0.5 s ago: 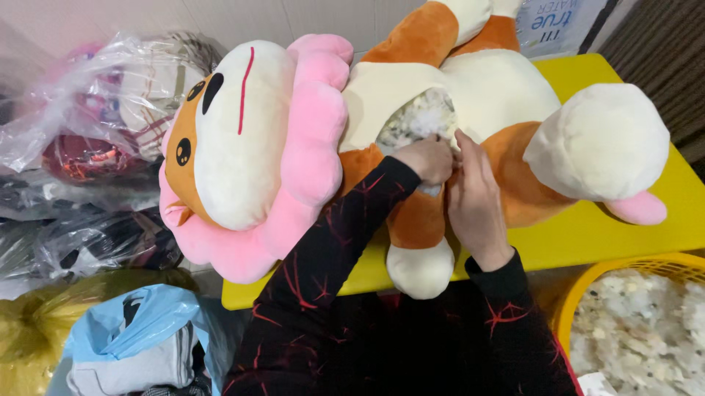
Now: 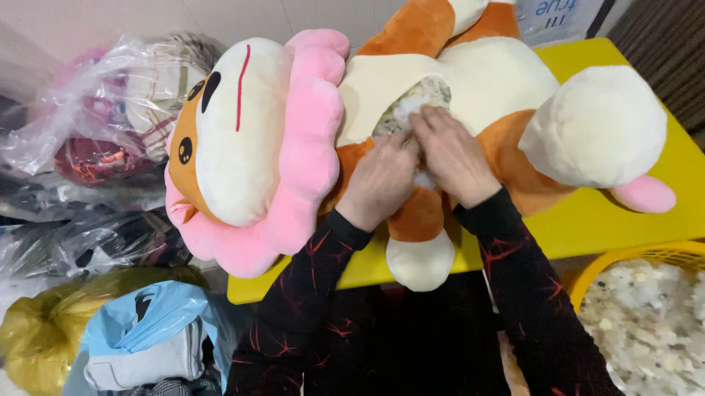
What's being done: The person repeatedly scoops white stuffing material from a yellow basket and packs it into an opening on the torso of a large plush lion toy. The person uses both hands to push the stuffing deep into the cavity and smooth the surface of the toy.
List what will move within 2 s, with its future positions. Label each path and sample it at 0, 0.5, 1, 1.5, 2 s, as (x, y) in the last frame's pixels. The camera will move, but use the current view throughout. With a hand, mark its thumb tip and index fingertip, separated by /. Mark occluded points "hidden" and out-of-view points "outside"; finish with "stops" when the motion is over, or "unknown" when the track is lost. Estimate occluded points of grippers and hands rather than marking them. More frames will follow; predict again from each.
large plush lion toy: (402, 132) (392, 134) (382, 128) (379, 131) (430, 140)
clump of white stuffing: (413, 116) (401, 130) (405, 126) (389, 124) (445, 130)
left hand: (404, 165)/(406, 159) (387, 172)/(387, 155) (401, 62)/(391, 29) (385, 22)/outside (600, 332)/(614, 316)
right hand: (430, 145)/(418, 118) (415, 116)/(418, 109) (429, 126)/(423, 116) (411, 107)/(406, 93) (666, 393)/(664, 345)

